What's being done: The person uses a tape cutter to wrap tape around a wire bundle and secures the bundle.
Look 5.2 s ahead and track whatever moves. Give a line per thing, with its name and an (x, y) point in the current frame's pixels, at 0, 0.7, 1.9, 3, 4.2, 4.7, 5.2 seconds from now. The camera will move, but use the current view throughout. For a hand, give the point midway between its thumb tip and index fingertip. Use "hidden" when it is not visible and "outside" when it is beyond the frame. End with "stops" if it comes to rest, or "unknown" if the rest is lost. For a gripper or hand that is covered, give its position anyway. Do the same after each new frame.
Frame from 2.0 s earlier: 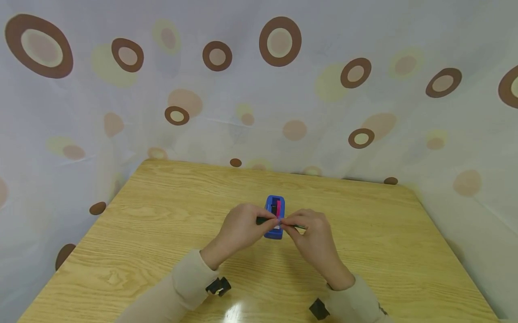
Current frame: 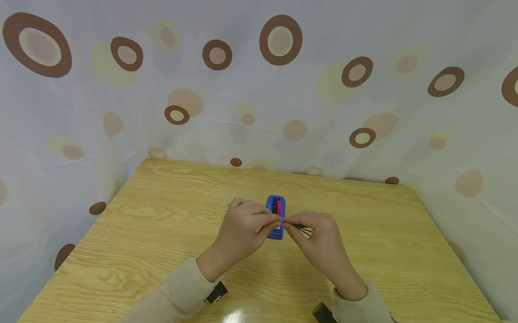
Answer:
bundle of green wires: (275, 220) (276, 223) (275, 225) (276, 226) (275, 227) (275, 229) (273, 231)

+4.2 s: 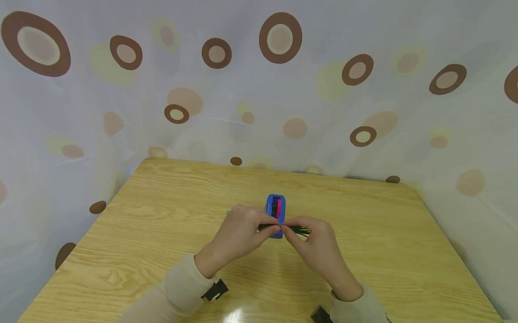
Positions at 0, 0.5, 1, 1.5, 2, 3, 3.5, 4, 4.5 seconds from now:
bundle of green wires: (274, 226) (274, 228) (273, 230) (272, 229) (271, 229) (268, 232) (264, 236) (256, 239) (243, 242)
left hand: (286, 225) (285, 227) (285, 229) (285, 230) (283, 229) (275, 231) (266, 234) (254, 237) (238, 238)
right hand: (286, 225) (287, 228) (286, 231) (285, 231) (284, 230) (284, 233) (281, 238) (279, 241) (282, 239)

